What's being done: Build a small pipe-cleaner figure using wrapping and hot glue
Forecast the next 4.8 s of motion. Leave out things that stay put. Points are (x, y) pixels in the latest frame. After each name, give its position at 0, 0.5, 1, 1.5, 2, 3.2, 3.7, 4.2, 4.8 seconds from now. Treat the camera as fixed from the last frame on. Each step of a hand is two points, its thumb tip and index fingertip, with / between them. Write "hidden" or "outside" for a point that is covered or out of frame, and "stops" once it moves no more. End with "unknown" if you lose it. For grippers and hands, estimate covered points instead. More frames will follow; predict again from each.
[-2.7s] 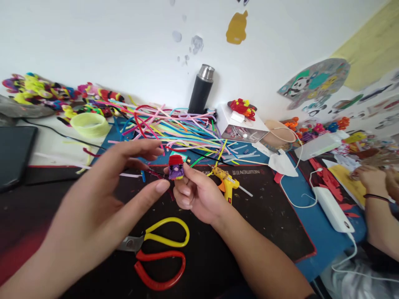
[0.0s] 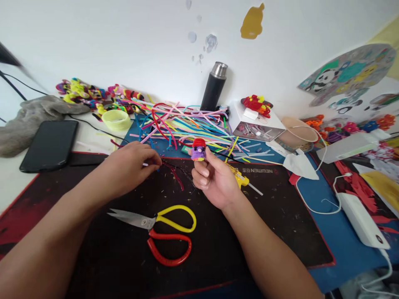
left hand: (160, 166)/(159, 168) (157, 174)/(158, 176) (162, 172)/(159, 176) (173, 162)/(172, 155) (182, 163)/(172, 159) (178, 159)/(173, 150) (179, 160)/(173, 160) (165, 180)/(164, 182) (162, 180)/(163, 184)
right hand: (199, 140)/(209, 171) (200, 141)/(201, 163) (198, 144)/(195, 163) (198, 146)/(200, 166) (200, 147)/(201, 169) (200, 145)/(203, 169) (203, 144)/(206, 169) stops

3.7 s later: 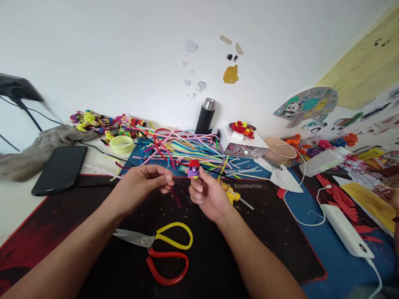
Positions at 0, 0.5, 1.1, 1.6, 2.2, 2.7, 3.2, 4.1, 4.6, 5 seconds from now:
purple and red pipe-cleaner figure: (194, 169) (193, 169) (195, 168) (195, 168) (185, 176) (169, 166) (170, 166) (171, 167) (180, 177) (215, 190)
left hand: (178, 179)/(172, 179) (164, 198)/(163, 200) (161, 198)/(162, 202) (170, 185)/(168, 184) (186, 188)/(183, 160) (178, 175)/(170, 159) (177, 174)/(169, 157) (176, 175)/(171, 158) (185, 185)/(181, 167) (223, 197)/(211, 182)
right hand: (197, 165)/(201, 186) (195, 163)/(201, 185) (198, 159)/(203, 185) (199, 162)/(203, 185) (188, 167)/(189, 187) (188, 172)/(183, 184) (232, 194)/(230, 207) (226, 198)/(232, 210) (230, 194)/(236, 204) (234, 195)/(239, 202)

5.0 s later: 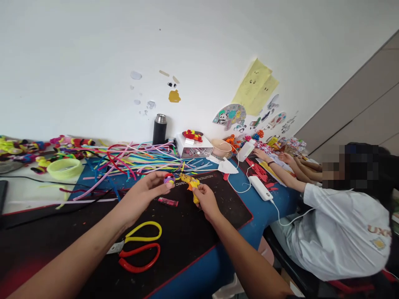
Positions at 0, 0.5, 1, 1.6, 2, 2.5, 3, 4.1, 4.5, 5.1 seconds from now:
purple and red pipe-cleaner figure: (169, 181) (170, 185) (171, 189) (135, 177) (124, 175) (120, 176) (122, 178) stops
yellow hot glue gun: (193, 185) (199, 183) (190, 178) (174, 168) (165, 161) (158, 177) (156, 183) stops
left hand: (174, 182)/(167, 177) (174, 172)/(170, 174) (175, 185)/(171, 185) (143, 179)/(135, 175) (136, 177)/(122, 170) (131, 178)/(117, 169) (134, 182)/(119, 172) (135, 181)/(122, 173) stops
right hand: (190, 186)/(196, 191) (195, 184)/(200, 190) (193, 180)/(191, 188) (174, 173)/(166, 177) (160, 167)/(153, 172) (158, 181)/(146, 197) (153, 188)/(147, 205) (151, 190)/(158, 206) (151, 191)/(160, 205) (151, 191)/(161, 204)

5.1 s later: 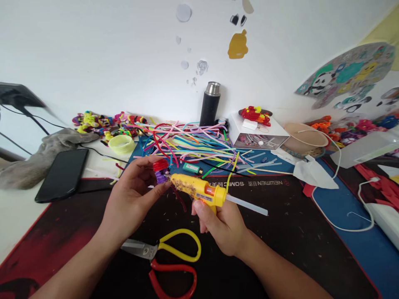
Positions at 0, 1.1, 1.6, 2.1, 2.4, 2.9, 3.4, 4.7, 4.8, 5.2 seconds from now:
purple and red pipe-cleaner figure: (161, 172) (160, 171) (159, 172) (161, 168) (158, 168) (169, 176) (174, 180) (179, 179) (181, 173) (189, 171)
yellow hot glue gun: (200, 190) (199, 190) (197, 192) (214, 179) (235, 176) (262, 200) (257, 203) stops
left hand: (173, 179)/(161, 162) (170, 179)/(161, 161) (167, 179)/(163, 162) (170, 176)/(162, 158) (168, 175)/(160, 157) (176, 185)/(169, 166) (178, 192)/(177, 169) unknown
right hand: (191, 201)/(203, 220) (190, 200)/(198, 222) (188, 202)/(197, 222) (206, 189)/(194, 211) (230, 177)/(211, 188) (260, 191)/(245, 205) (249, 220)/(244, 241) (183, 178)/(193, 191) (183, 172)/(195, 187) (191, 166)/(204, 185)

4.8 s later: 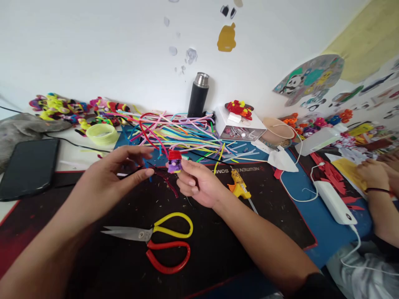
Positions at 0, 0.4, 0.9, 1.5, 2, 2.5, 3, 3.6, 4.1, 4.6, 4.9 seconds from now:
purple and red pipe-cleaner figure: (175, 161) (182, 159) (182, 161) (182, 162) (182, 162) (184, 160) (184, 161) stops
left hand: (154, 169)/(151, 157) (163, 190)/(162, 191) (166, 190)/(164, 194) (168, 181)/(161, 184) (166, 174)/(162, 169) (139, 153)/(127, 148) (145, 158)/(140, 156) (153, 163)/(146, 156) (161, 166)/(151, 160) (163, 170)/(153, 161) (166, 169)/(155, 164)
right hand: (178, 160)/(188, 174) (184, 154)/(195, 173) (185, 160)/(193, 175) (184, 159)/(193, 174) (186, 157)/(195, 174) (187, 158)/(197, 177) (187, 158)/(197, 175) (186, 159)/(196, 176) (186, 158)/(196, 177) stops

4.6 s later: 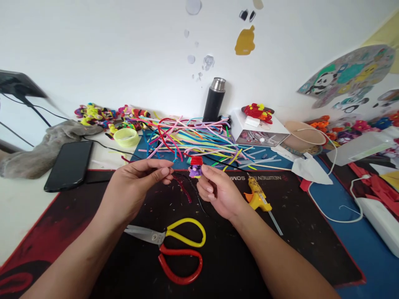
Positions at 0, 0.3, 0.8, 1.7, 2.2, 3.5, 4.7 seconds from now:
left hand: (178, 173)/(169, 164) (181, 172)/(171, 167) (177, 170)/(169, 171) (198, 181)/(187, 187) (196, 180)/(188, 186) (206, 193)/(197, 197) (197, 182)/(183, 186)

